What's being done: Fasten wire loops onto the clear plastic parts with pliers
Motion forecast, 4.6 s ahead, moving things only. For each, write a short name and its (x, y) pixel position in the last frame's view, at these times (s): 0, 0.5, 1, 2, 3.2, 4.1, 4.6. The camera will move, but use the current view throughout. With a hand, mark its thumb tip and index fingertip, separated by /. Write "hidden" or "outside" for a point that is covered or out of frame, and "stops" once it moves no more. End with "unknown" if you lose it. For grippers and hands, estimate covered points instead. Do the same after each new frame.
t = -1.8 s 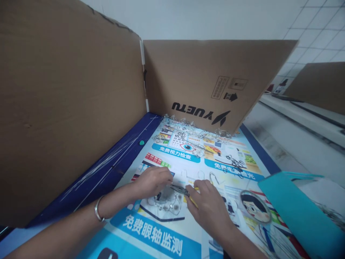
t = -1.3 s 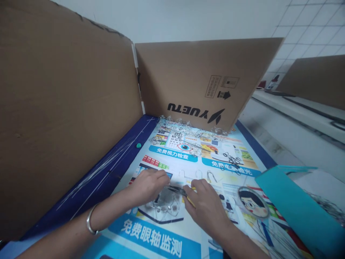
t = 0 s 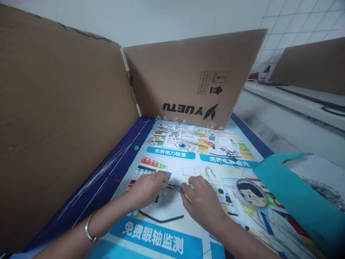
yellow-handled needle-nose pliers: (182, 190) (183, 189) (179, 188) (173, 187) (178, 187) (181, 187) (182, 188)
linked string of clear plastic parts: (163, 197) (162, 197) (158, 199) (159, 200) (163, 207) stops
left hand: (163, 182)/(165, 183) (164, 181)/(166, 184) (161, 179)/(160, 181) (157, 176)/(155, 179) (154, 185)/(160, 185) (154, 186)/(161, 189) (158, 187)/(163, 190)
right hand: (184, 191)/(182, 188) (185, 190)/(184, 188) (182, 188)/(182, 187) (176, 189)/(176, 186) (181, 192)/(179, 187) stops

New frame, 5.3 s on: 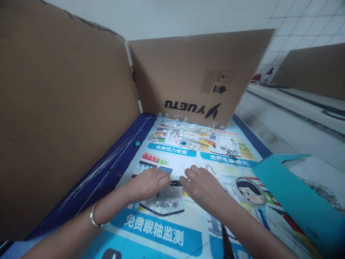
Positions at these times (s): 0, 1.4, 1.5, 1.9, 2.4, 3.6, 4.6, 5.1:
yellow-handled needle-nose pliers: (183, 183) (184, 183) (184, 184) (184, 184) (184, 177) (175, 187) (177, 186) (179, 186)
linked string of clear plastic parts: (167, 200) (166, 200) (165, 200) (165, 201) (165, 193) (163, 200) stops
left hand: (161, 181)/(165, 185) (166, 187)/(168, 188) (167, 187)/(168, 188) (167, 188)/(169, 190) (159, 175)/(161, 176) (160, 176)/(161, 179) (165, 178)/(164, 183) (166, 177)/(165, 181)
right hand: (188, 183)/(186, 184) (190, 182)/(188, 183) (189, 182)/(188, 184) (189, 183)/(189, 186) (184, 182)/(184, 177) (173, 190)/(168, 184) (174, 191)/(170, 186) (175, 192)/(172, 184)

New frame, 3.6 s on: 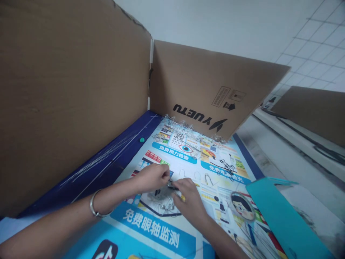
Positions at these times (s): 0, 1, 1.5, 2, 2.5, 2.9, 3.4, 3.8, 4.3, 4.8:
yellow-handled needle-nose pliers: (177, 190) (180, 189) (180, 189) (180, 190) (184, 188) (183, 190) (186, 191) (195, 182) (186, 190) (185, 188)
linked string of clear plastic parts: (165, 201) (164, 202) (164, 201) (164, 201) (168, 198) stops
right hand: (175, 193)/(171, 186) (175, 194)/(173, 188) (176, 195)/(174, 187) (176, 195)/(174, 187) (184, 191)/(184, 181) (186, 198)/(182, 187) (189, 194)/(188, 193) (194, 186)/(194, 184) (187, 193)/(186, 190) (187, 191)/(186, 189)

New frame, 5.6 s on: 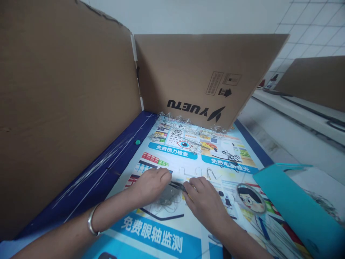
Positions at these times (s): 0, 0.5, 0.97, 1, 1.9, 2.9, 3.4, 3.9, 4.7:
left hand: (160, 182)/(165, 182) (159, 180)/(165, 181) (161, 180)/(166, 182) (161, 179)/(165, 182) (164, 178)/(170, 180) (164, 179)/(167, 182) (164, 180)/(169, 183) (164, 178)/(170, 182) (165, 175)/(167, 177)

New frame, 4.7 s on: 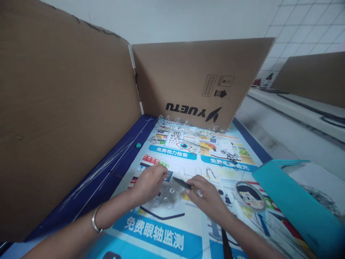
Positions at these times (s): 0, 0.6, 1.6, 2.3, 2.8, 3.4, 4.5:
yellow-handled needle-nose pliers: (188, 186) (186, 188) (184, 197) (201, 179) (197, 180) (197, 179) (192, 181)
linked string of clear plastic parts: (168, 194) (164, 186) (165, 186) (169, 189) stops
thin U-shaped wire loop: (185, 172) (185, 172) (185, 172) (185, 172) (182, 172) (182, 172) (175, 173)
left hand: (164, 175)/(167, 177) (160, 166)/(161, 169) (158, 164)/(158, 168) (161, 170)/(162, 173) (163, 170)/(162, 173) (163, 170)/(162, 174) (166, 171)/(168, 175)
right hand: (188, 190)/(184, 186) (188, 190)/(185, 187) (187, 198)/(186, 196) (202, 181)/(202, 180) (198, 181)/(198, 181) (198, 181)/(198, 180) (194, 183)/(191, 181)

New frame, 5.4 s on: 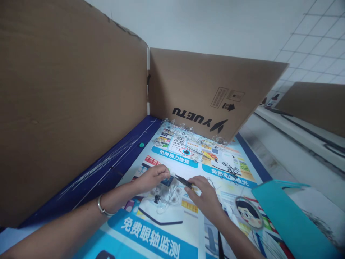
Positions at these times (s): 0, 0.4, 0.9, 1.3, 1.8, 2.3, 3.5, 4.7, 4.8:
yellow-handled needle-nose pliers: (188, 184) (184, 183) (189, 187) (189, 188) (186, 188) (187, 190) (188, 188) (182, 187) (182, 187)
thin U-shaped wire loop: (173, 175) (170, 175) (174, 176) (174, 177) (171, 176) (173, 179) (172, 177) (169, 182) (169, 182)
left hand: (169, 174)/(168, 180) (170, 175)/(169, 180) (166, 190)/(170, 176) (164, 188)/(169, 183) (162, 186)/(166, 179) (159, 183)/(165, 178) (164, 179)/(164, 183) stops
right hand: (188, 187)/(188, 183) (186, 185)/(183, 183) (189, 189)/(188, 186) (189, 190)/(188, 186) (187, 191)/(186, 187) (187, 192)/(185, 188) (188, 190)/(186, 187) (183, 190)/(179, 185) (183, 190)/(179, 185)

